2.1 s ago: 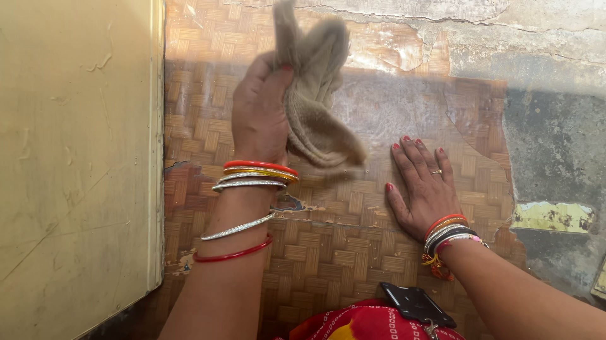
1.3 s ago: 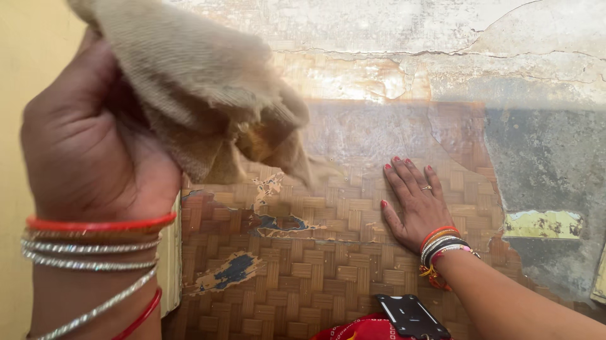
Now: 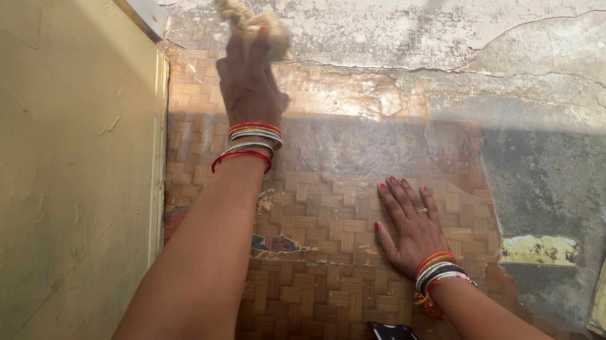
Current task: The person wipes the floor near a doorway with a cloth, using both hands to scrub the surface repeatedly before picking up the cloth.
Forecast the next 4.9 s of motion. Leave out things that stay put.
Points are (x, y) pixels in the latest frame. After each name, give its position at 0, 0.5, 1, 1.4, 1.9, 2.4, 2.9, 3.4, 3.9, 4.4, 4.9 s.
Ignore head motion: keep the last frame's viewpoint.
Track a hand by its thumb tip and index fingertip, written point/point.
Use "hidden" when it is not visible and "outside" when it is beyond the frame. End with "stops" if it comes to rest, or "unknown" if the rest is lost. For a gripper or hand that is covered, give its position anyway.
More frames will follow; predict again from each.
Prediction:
beige cloth: (260, 33) (275, 123) (355, 145) (294, 129) (181, 166) (254, 168) (343, 216) (235, 234) (199, 258) (197, 157) (313, 129)
left hand: (269, 64)/(269, 39) (279, 132)/(280, 116) (357, 160)/(371, 145) (319, 159)/(312, 128) (192, 189)/(174, 168) (263, 196)/(247, 177) (348, 249)/(347, 223) (277, 252)/(251, 236) (214, 288)/(178, 273) (220, 170)/(188, 158) (294, 138)/(302, 113)
right hand: (379, 225)/(383, 184) (381, 224)/(385, 184) (382, 229)/(384, 188) (381, 232)/(383, 192) (385, 234)/(386, 194) (385, 235)/(386, 195) (383, 237)/(384, 198) (376, 241)/(378, 200) (355, 214)/(370, 192) (342, 197)/(356, 168) (340, 190)/(357, 159)

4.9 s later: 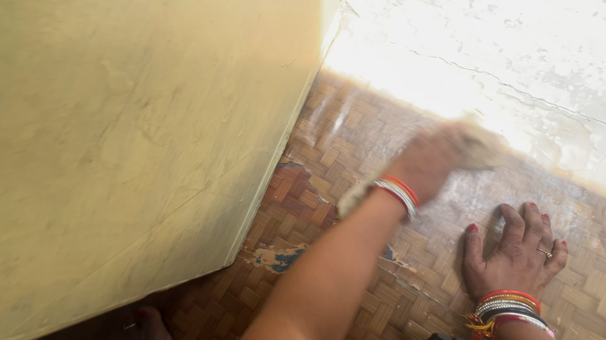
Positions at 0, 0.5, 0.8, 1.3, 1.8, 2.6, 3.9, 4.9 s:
beige cloth: (459, 151) (323, 128) (351, 98) (476, 187) (498, 173) (600, 175) (552, 69) (494, 143)
left hand: (444, 151)/(471, 131) (340, 159)/(321, 133) (374, 128)/(352, 98) (419, 229)/(394, 192) (422, 231)/(409, 197) (464, 207)/(456, 135) (430, 206)/(436, 137) (442, 216)/(463, 157)
right hand: (471, 230)/(506, 207) (476, 226)/(511, 203) (482, 229)/(518, 205) (490, 233)/(520, 208) (447, 203)/(493, 172) (581, 195)/outside (575, 119)/outside (530, 178)/(526, 134)

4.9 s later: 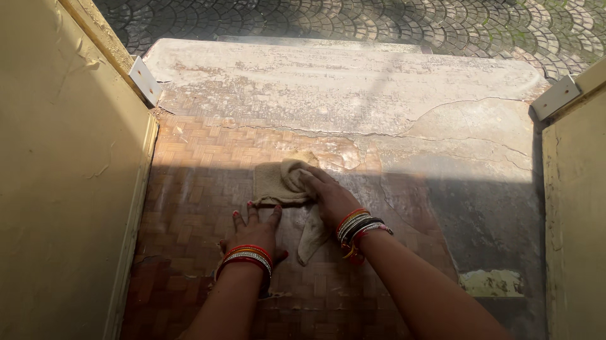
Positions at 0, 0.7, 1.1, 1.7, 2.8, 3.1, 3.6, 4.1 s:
beige cloth: (295, 187) (347, 189) (389, 188) (263, 211) (291, 236) (364, 232) (377, 205) (273, 247)
left hand: (288, 256)/(279, 207) (283, 283)/(280, 228) (283, 291)/(281, 234) (275, 298)/(279, 239) (284, 310)/(271, 252) (282, 311)/(267, 253) (283, 313)/(268, 255) (260, 304)/(260, 258)
right hand: (325, 197)/(302, 173) (362, 212)/(351, 183) (406, 207)/(399, 179) (288, 229)/(270, 202) (320, 260)/(297, 236) (394, 258)/(381, 225) (387, 231)/(386, 206) (395, 253)/(401, 223)

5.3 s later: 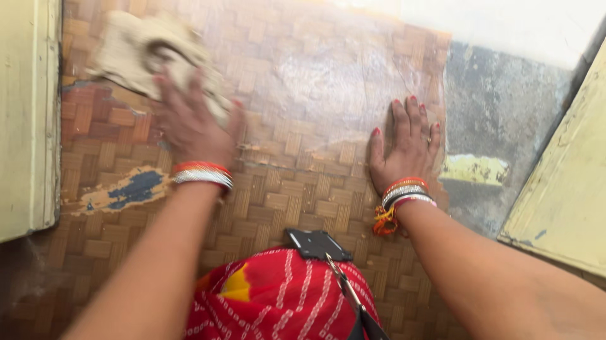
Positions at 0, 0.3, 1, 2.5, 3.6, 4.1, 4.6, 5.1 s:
beige cloth: (161, 64) (360, 71) (335, 100) (205, 85) (169, 39) (261, 76) (313, 116) (176, 79)
left hand: (236, 100)/(194, 62) (356, 131)/(361, 90) (339, 157)/(344, 118) (244, 124)/(225, 95) (200, 82)/(176, 56) (259, 114)/(253, 87) (330, 165)/(334, 123) (206, 117)/(173, 91)
right hand: (377, 134)/(398, 101) (373, 136)/(393, 102) (370, 132)/(388, 100) (367, 136)/(386, 105) stops

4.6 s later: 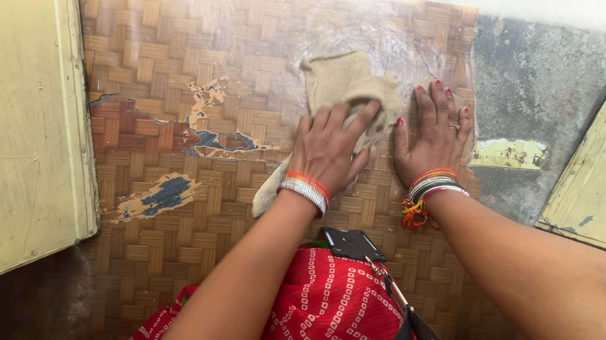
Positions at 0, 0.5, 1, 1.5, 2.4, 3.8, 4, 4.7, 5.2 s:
beige cloth: (346, 102) (196, 67) (330, 31) (344, 124) (357, 114) (249, 103) (352, 128) (353, 133) (246, 65)
left hand: (363, 156)/(369, 109) (230, 108)/(194, 80) (319, 55)/(332, 8) (342, 162)/(344, 126) (354, 150)/(361, 119) (270, 136)/(250, 102) (355, 167)/(356, 127) (355, 175)/(353, 135) (261, 107)/(241, 69)

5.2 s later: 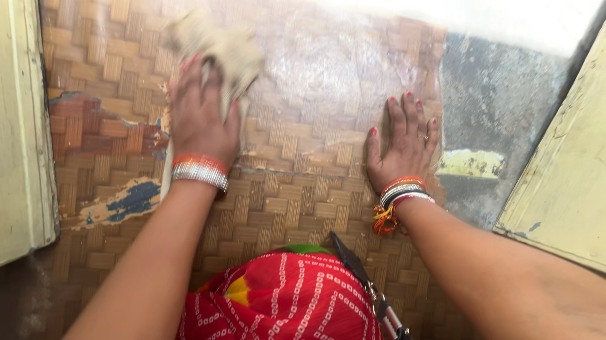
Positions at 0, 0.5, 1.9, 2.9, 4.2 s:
beige cloth: (218, 59) (321, 88) (338, 125) (297, 61) (299, 125)
left hand: (233, 102)/(212, 63) (321, 128)/(318, 87) (340, 166)/(342, 126) (296, 93)/(288, 54) (303, 160)/(300, 126)

